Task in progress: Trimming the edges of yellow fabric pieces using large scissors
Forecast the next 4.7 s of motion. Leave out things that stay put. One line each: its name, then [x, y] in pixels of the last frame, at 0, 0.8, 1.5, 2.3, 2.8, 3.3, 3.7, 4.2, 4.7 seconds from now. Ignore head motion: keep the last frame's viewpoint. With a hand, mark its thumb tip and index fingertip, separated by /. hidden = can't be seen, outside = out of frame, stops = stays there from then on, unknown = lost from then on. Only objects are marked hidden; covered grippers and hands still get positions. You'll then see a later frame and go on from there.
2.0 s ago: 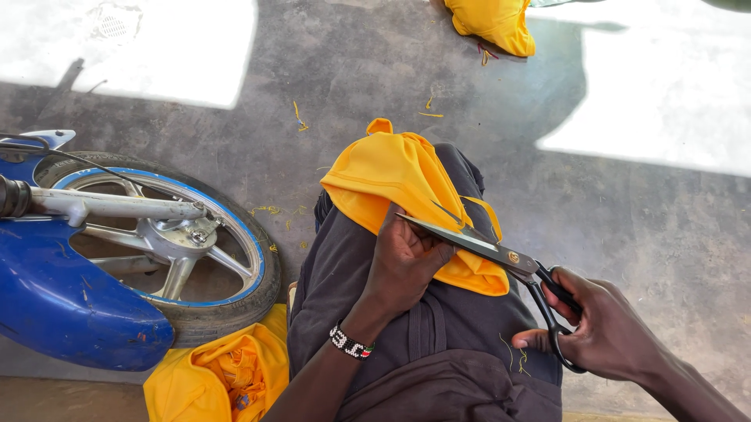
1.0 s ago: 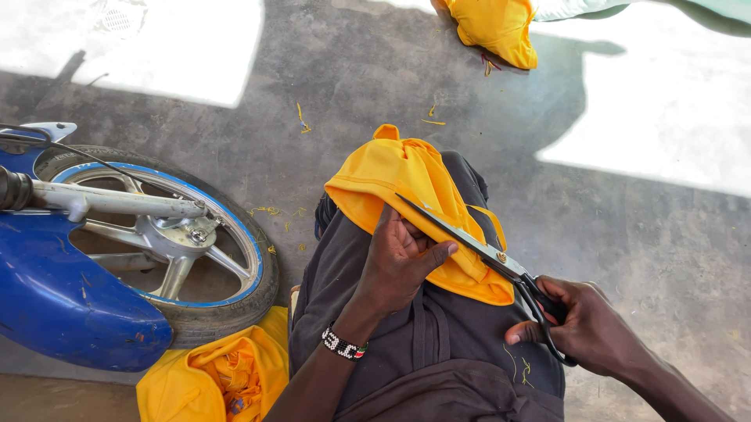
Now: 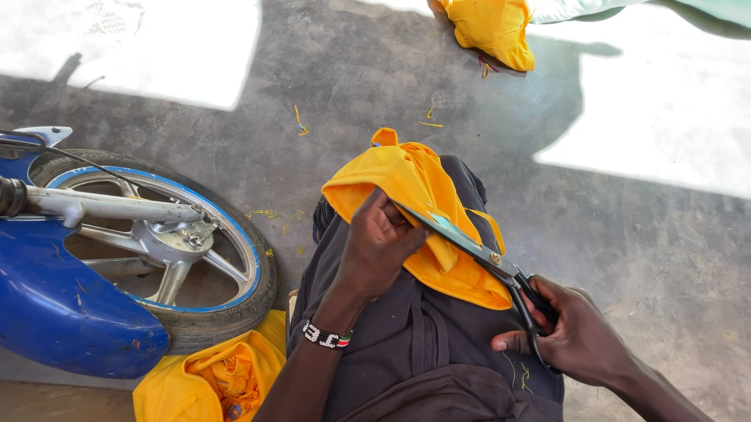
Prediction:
large black-handled scissors: [494, 259] [495, 263] [478, 249] [486, 249] [487, 256] [480, 250] [476, 246] [473, 242] [471, 238]
yellow shirt with striped cuffs: [415, 207] [418, 208] [421, 210] [426, 213] [427, 216] [428, 218] stops
left hand: [427, 237]/[421, 197] [431, 243]/[402, 173] [443, 250]/[421, 192] [438, 239]/[420, 191] [436, 240]/[406, 175] [440, 244]/[418, 188] [444, 250]/[415, 192] [443, 250]/[410, 189] [446, 251]/[420, 197]
right hand: [496, 345]/[534, 326] [496, 350]/[536, 330] [477, 337]/[517, 314] [492, 328]/[525, 324] [490, 344]/[530, 327] [483, 336]/[516, 320] [477, 336]/[522, 315] [480, 324]/[512, 314] [474, 326]/[520, 306]

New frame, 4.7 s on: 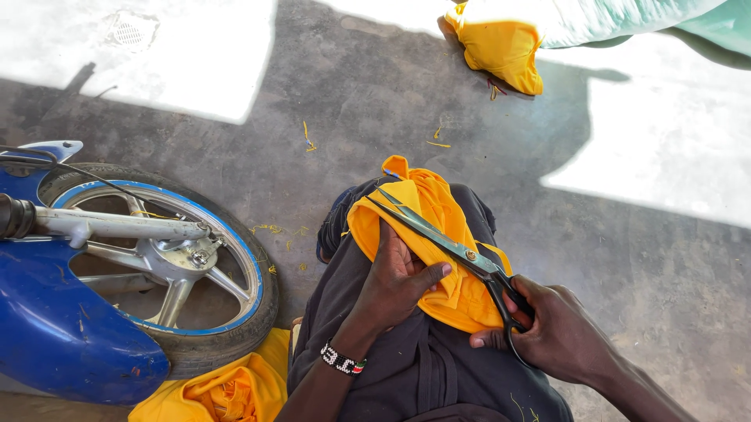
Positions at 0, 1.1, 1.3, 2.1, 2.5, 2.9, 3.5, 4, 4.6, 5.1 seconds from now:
large black-handled scissors: [469, 256] [574, 219] [632, 224] [687, 212] [495, 228] [453, 210] [455, 211] [441, 217] [479, 238] [500, 258]
yellow shirt with striped cuffs: [432, 237] [491, 269] [511, 272] [484, 242] [423, 232] [416, 230] [412, 230] [416, 233] [435, 232] [439, 230]
left hand: [444, 270]/[418, 214] [436, 228]/[429, 203] [421, 219]/[424, 200] [324, 217]/[322, 210] [315, 254]/[323, 261] [336, 245]/[327, 259] [314, 240]/[317, 229] [374, 262]/[375, 247] [354, 241]/[357, 244] [356, 238]/[354, 240]
right hand: [472, 346]/[518, 326] [572, 295]/[580, 283] [613, 312]/[624, 298] [706, 284]/[724, 276] [501, 307]/[529, 302] [452, 272]/[481, 268] [452, 268]/[480, 270] [443, 273]/[471, 271] [497, 300]/[535, 291] [543, 324]/[568, 301]

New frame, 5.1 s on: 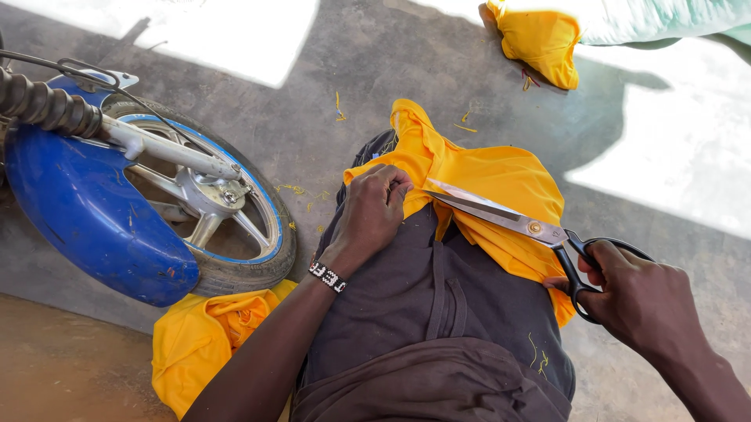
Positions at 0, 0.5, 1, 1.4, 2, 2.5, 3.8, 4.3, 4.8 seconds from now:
large black-handled scissors: [534, 229] [505, 222] [506, 226] [502, 228] [500, 228] [500, 228] [493, 231] [465, 224] [453, 229]
yellow shirt with striped cuffs: [483, 188] [478, 189] [467, 188] stops
left hand: [403, 189]/[402, 190] [401, 195]/[402, 193] [367, 213]/[375, 197] [374, 220]/[379, 209] [362, 208]/[368, 210] [379, 218]/[382, 217] [369, 208]/[371, 205] [369, 223]/[376, 209] [365, 231]/[376, 216]
right hand: [570, 293]/[597, 273] [557, 279]/[571, 257] [523, 289]/[573, 288] [523, 290]/[563, 291] [516, 289]/[554, 292] [516, 288]/[550, 290] [522, 300]/[569, 273] [519, 279]/[545, 248] [491, 277]/[529, 250]

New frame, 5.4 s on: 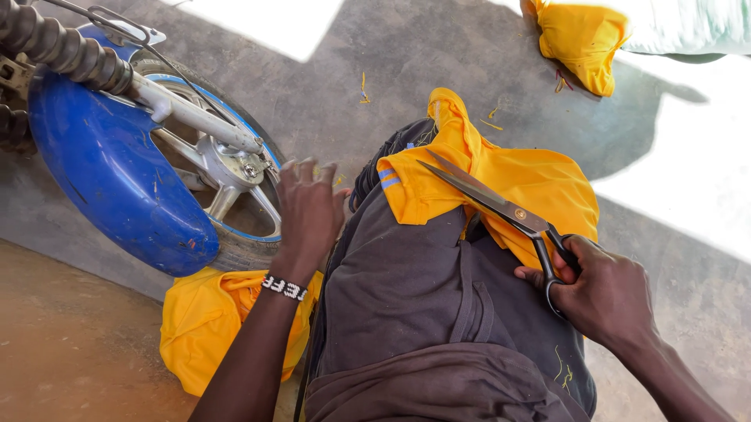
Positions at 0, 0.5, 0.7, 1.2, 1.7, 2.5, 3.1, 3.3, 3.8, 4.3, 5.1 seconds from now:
large black-handled scissors: [520, 215] [516, 210] [516, 212] [515, 213] [539, 237] [517, 226] [550, 229] [548, 226] [526, 219] [527, 216] [521, 209]
left hand: [345, 189]/[336, 171] [408, 186]/[417, 180] [403, 183]/[409, 178] [403, 187]/[405, 187] [405, 187]/[409, 186] [401, 192]/[411, 188] [406, 189]/[412, 175] [404, 184]/[406, 183] [404, 182]/[404, 183] [406, 185]/[405, 185] [386, 179]/[388, 179]
right hand: [518, 278]/[572, 285] [511, 271]/[555, 272] [509, 271]/[557, 277] [513, 272]/[562, 281] [553, 312]/[616, 310] [576, 296]/[600, 271] [566, 303]/[628, 294] [570, 298]/[626, 291] [557, 284]/[606, 268] [579, 287]/[600, 256] [580, 274]/[599, 251]

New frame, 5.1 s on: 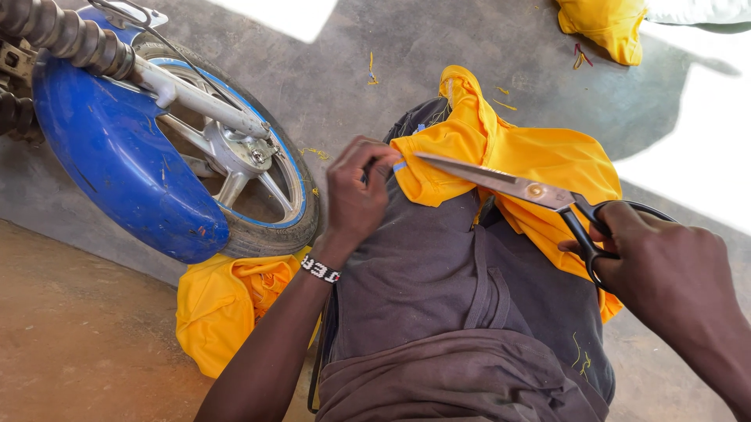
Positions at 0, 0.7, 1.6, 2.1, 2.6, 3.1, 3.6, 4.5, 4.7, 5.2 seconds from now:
large black-handled scissors: [535, 191] [546, 191] [521, 201] [525, 169] [473, 151] [489, 114] [491, 114] [488, 127] stops
yellow shirt with striped cuffs: [523, 163] [517, 165] [507, 165] [511, 166] [511, 166] [507, 152] [524, 156] [531, 160] stops
left hand: [395, 160]/[397, 161] [407, 166]/[410, 165] [391, 163]/[394, 161] [304, 179]/[295, 161] [445, 195]/[448, 188] [434, 163]/[452, 132] [435, 180]/[438, 163] [438, 171]/[446, 169] [436, 158]/[446, 160] [455, 180]/[453, 181]
right hand: [596, 257]/[617, 233] [579, 262]/[622, 256] [573, 267]/[596, 241] [531, 238]/[579, 245] [440, 205]/[466, 205] [469, 176]/[490, 179] [467, 163]/[483, 173] [468, 173]/[482, 177] [470, 173]/[483, 176] [467, 180]/[481, 183]

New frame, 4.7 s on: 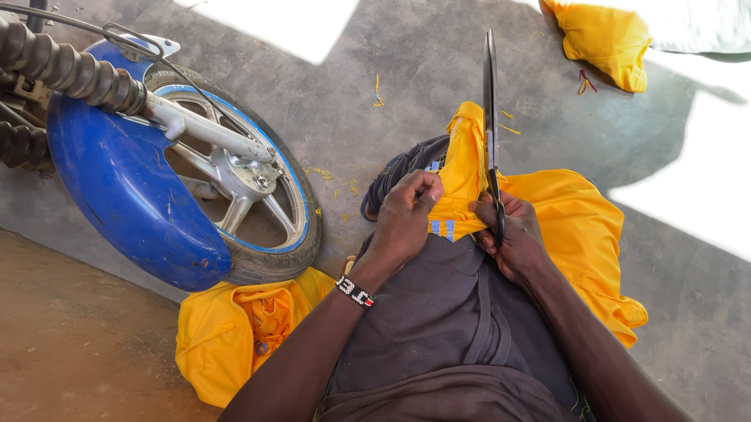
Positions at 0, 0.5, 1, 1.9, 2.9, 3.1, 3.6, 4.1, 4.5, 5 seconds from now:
large black-handled scissors: [492, 161] [489, 159] [487, 160] [501, 150] [465, 156] [466, 157] [508, 212] [518, 220] [499, 212] [511, 220]
yellow shirt with striped cuffs: [534, 202] [534, 204] [536, 207] [547, 204] [531, 209] [519, 202] [502, 202] [501, 201] stops
left hand: [436, 193]/[446, 195] [455, 214]/[454, 215] [440, 191]/[447, 194] [460, 217]/[463, 202] [423, 175]/[434, 202] [416, 170]/[423, 173] [433, 205]/[414, 162] [450, 206]/[429, 150] [454, 209]/[431, 160] [433, 185]/[427, 149]
right hand: [471, 206]/[484, 209] [468, 212]/[483, 215] [466, 213]/[480, 216] [472, 205]/[487, 204] [444, 230]/[473, 218] [448, 238]/[474, 226] [510, 288]/[544, 279] [518, 305]/[555, 288] [492, 301]/[539, 273] [506, 305]/[553, 290]

